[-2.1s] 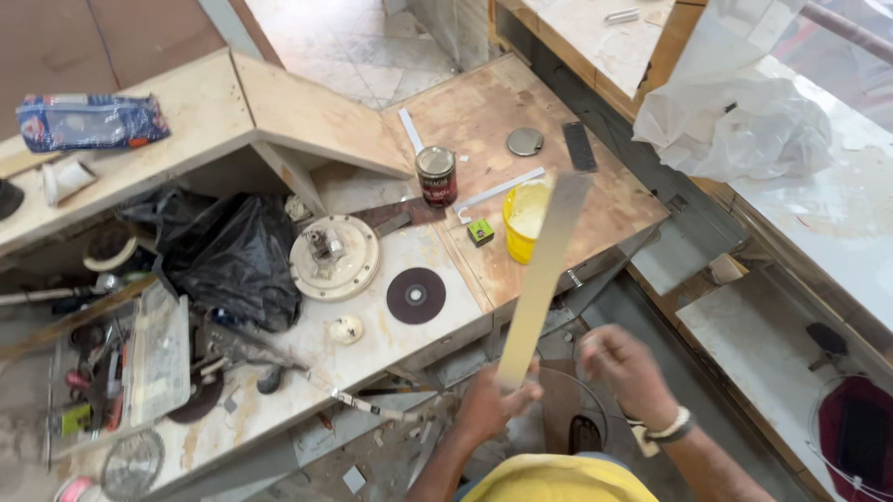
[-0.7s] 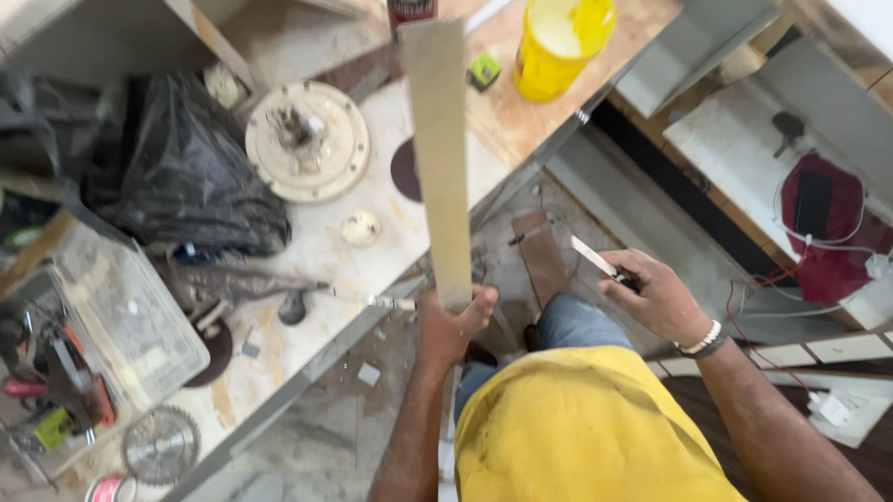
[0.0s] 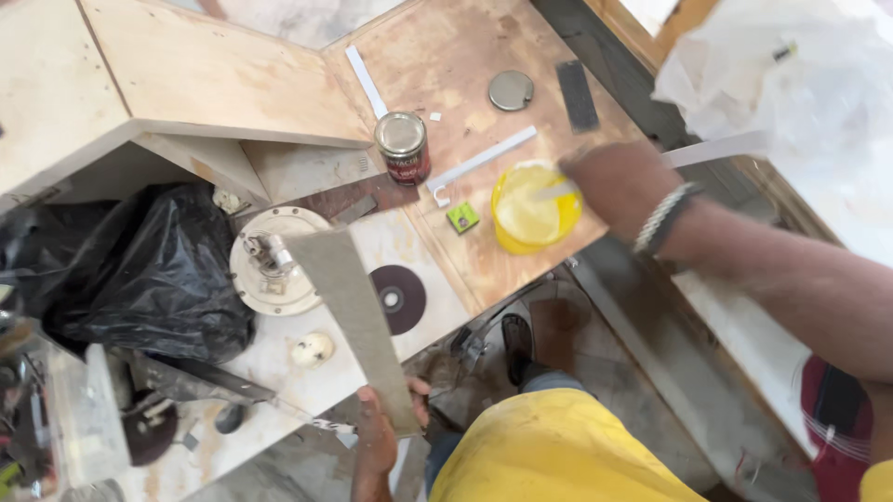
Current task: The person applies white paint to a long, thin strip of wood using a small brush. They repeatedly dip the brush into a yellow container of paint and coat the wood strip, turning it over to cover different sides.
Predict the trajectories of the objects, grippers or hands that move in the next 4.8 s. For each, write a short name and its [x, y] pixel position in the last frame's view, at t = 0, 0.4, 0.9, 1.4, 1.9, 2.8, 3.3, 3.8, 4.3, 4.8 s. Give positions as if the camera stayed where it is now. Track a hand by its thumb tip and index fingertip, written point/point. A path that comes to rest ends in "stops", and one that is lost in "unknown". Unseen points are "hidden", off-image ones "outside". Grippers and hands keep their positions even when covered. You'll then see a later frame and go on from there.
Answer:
long thin laminate strip: [360, 328] [392, 284] [386, 257] [402, 216] [457, 213] [484, 218] [473, 199] [464, 210] [435, 222] [334, 271]
small white applicator stick: [656, 163] [577, 169] [575, 164] [618, 194] [583, 188] [526, 112] [532, 141] [534, 184] [506, 212] [463, 223]
left hand: [354, 393]/[421, 389] [397, 353]/[455, 358] [394, 319]/[436, 324] [405, 288]/[436, 291] [427, 269]/[469, 291] [466, 280]/[496, 274] [504, 284]/[492, 265] [491, 285]/[486, 275] [459, 275]/[447, 260] [391, 322]/[368, 305]
right hand: [582, 181]/[572, 178] [544, 204]/[547, 204] [526, 214]/[527, 215] [603, 207]/[597, 181] [593, 202]/[577, 190] [531, 123]/[515, 93] [525, 156]/[520, 113] [532, 194]/[515, 160] [526, 213]/[520, 214] [458, 207]/[433, 199]

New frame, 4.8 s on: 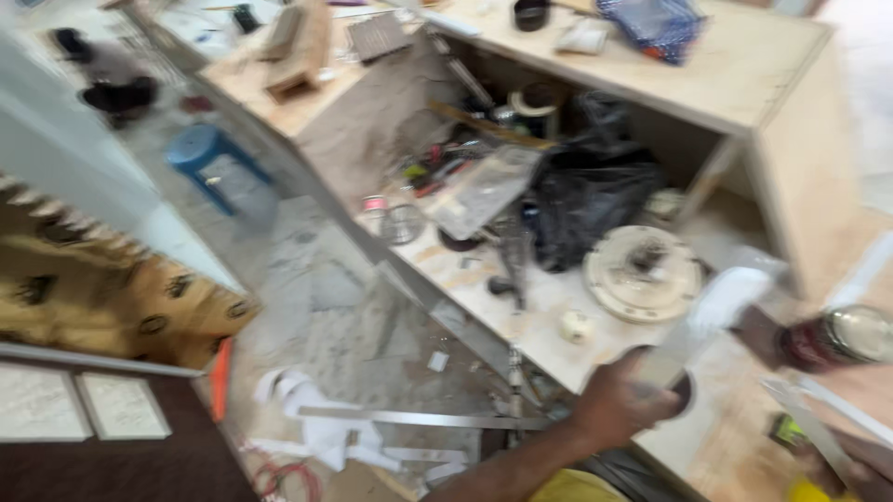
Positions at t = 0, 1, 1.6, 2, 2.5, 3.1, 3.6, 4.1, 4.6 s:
long thin laminate strip: [698, 328] [746, 377] [743, 366] [740, 353] [752, 353] [759, 339] [762, 333] [757, 325] [769, 331]
small white applicator stick: [823, 446] outside outside outside [886, 369] [817, 387] [846, 354] [778, 385] [827, 364]
left hand: [677, 398]/[670, 368] [708, 426]/[701, 413] [711, 416]/[705, 403] [712, 408]/[706, 401] [723, 405]/[716, 396] [730, 393]/[721, 384] [734, 388]/[723, 380] [733, 378]/[721, 371] [739, 383]/[729, 374]
right hand: [846, 437]/[829, 402] outside outside outside [886, 399]/outside [800, 406]/[817, 381] [838, 379]/[848, 346] [771, 410]/[781, 383] [811, 387]/[824, 361]

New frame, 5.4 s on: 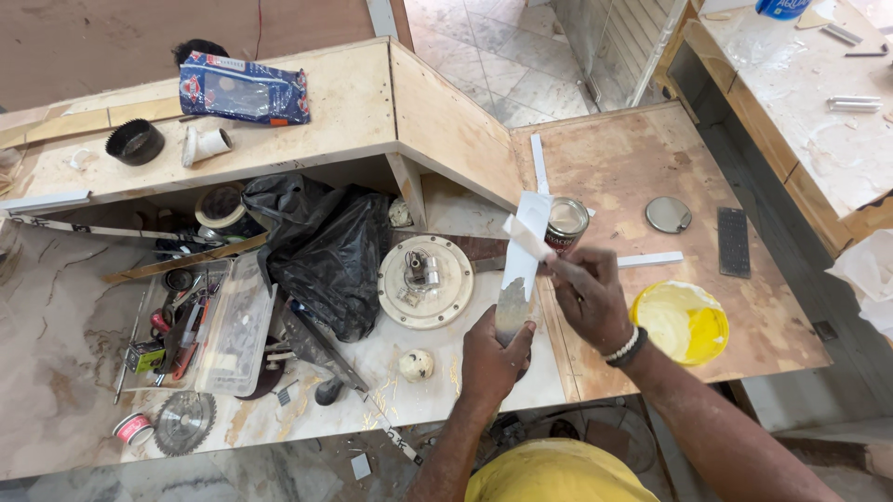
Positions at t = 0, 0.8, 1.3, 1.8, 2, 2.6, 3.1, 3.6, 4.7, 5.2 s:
long thin laminate strip: [519, 273] [521, 273] [523, 270] [523, 272] [532, 272] [537, 280] [524, 265] [556, 275] [574, 259] [576, 264]
small white applicator stick: [554, 261] [612, 225] [572, 268] [571, 337] [597, 340] [573, 310] [727, 314] [736, 331] [738, 356] [726, 365]
left hand: [532, 325]/[525, 323] [533, 326]/[526, 323] [536, 325]/[527, 325] [535, 324]/[527, 324] [546, 327]/[533, 325] [545, 364]/[540, 336] [526, 355]/[522, 351] [552, 363]/[548, 356] [563, 347]/[556, 350] [565, 354]/[558, 354]
right hand: [556, 284]/[550, 265] [611, 246]/[609, 229] [579, 292]/[576, 272] [580, 348]/[578, 330] [578, 338]/[581, 324] [549, 314]/[564, 313] [723, 325]/[712, 301] [686, 334]/[690, 335] [747, 358]/[735, 348] [725, 339]/[701, 352]

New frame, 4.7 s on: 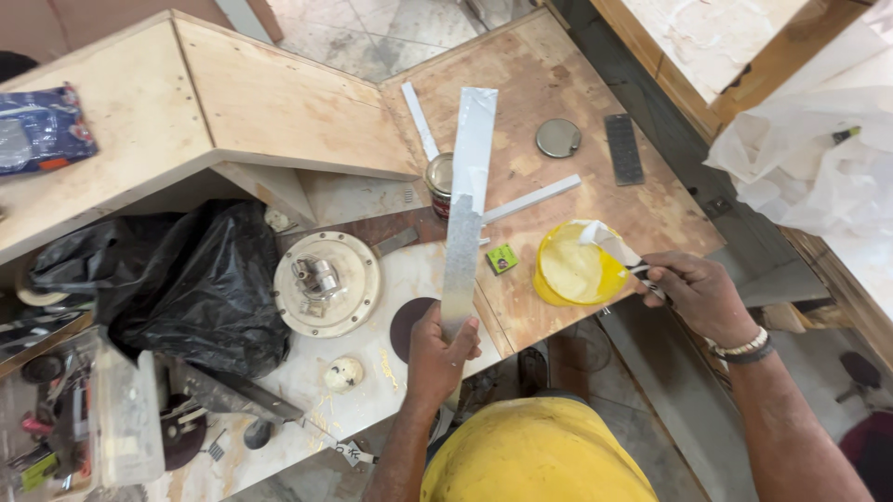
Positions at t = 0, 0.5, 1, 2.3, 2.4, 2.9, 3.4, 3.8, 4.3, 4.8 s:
long thin laminate strip: [465, 223] [468, 228] [490, 226] [463, 235] [456, 234] [418, 231] [440, 210] [420, 209] [454, 188] [444, 203]
small white applicator stick: [642, 271] [633, 283] [553, 244] [476, 255] [478, 256] [494, 244] [460, 273] [500, 336] [499, 283] [480, 255]
left hand: [476, 319]/[472, 321] [479, 325]/[475, 325] [495, 334]/[489, 327] [470, 348]/[468, 338] [463, 349]/[461, 338] [437, 335]/[437, 334] [450, 329]/[446, 322] [458, 339]/[428, 316] [483, 341]/[455, 309] [460, 343]/[451, 333]
right hand: [649, 271]/[639, 263] [627, 260]/[610, 276] [548, 254]/[535, 223] [492, 267]/[482, 249] [481, 276]/[476, 256] [507, 268]/[502, 249] [463, 293]/[459, 271] [503, 349]/[502, 323] [467, 303]/[471, 300] [481, 281]/[465, 240]

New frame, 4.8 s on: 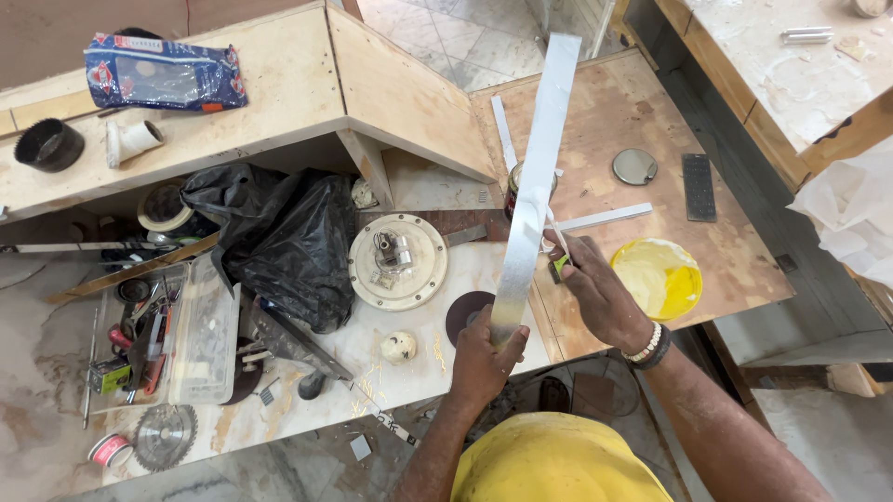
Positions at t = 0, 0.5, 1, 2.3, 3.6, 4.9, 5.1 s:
long thin laminate strip: [533, 195] [534, 176] [538, 190] [523, 194] [461, 172] [358, 200] [367, 185]
small white applicator stick: [564, 245] [591, 288] [598, 183] [533, 269] [503, 288] [428, 259] [450, 259]
left hand: [526, 328]/[516, 319] [525, 329]/[513, 320] [531, 333]/[519, 320] [526, 323]/[519, 315] [482, 324]/[470, 310] [420, 353]/[414, 345] [422, 343]/[420, 340]
right hand: [561, 269]/[551, 230] [585, 303]/[578, 260] [597, 207]/[598, 182] [545, 282]/[540, 262] [506, 308]/[505, 289] [387, 258]/[405, 240] [422, 242]/[423, 231]

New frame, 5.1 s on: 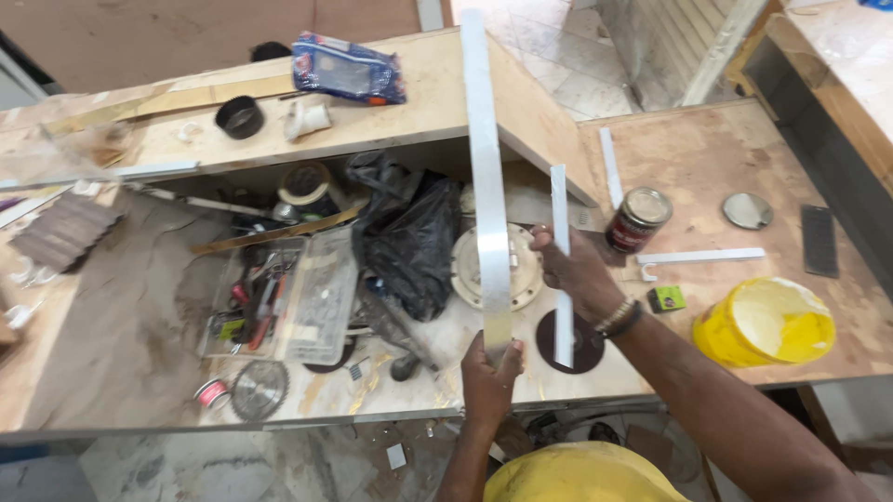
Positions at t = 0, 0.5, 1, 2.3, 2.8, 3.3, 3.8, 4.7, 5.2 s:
long thin laminate strip: [488, 188] [475, 185] [473, 186] [477, 169] [479, 167] [488, 205] stops
small white applicator stick: [562, 265] outside [808, 320] [855, 358] [867, 403] [705, 274] [528, 174] [552, 217] [539, 156]
left hand: [517, 343]/[513, 342] [521, 341]/[515, 340] [527, 342]/[520, 341] [528, 334]/[521, 340] [528, 332]/[522, 335] [533, 337]/[527, 339] [541, 345]/[533, 345] [538, 349]/[531, 349] [537, 354]/[531, 353]
right hand: [539, 244]/[538, 236] [849, 325]/[834, 311] [761, 328]/[768, 328] [856, 372]/[849, 352] [863, 379]/[823, 370] [707, 259]/[678, 254] [535, 187]/[524, 169] [559, 216]/[550, 218] [554, 167]/[542, 153]

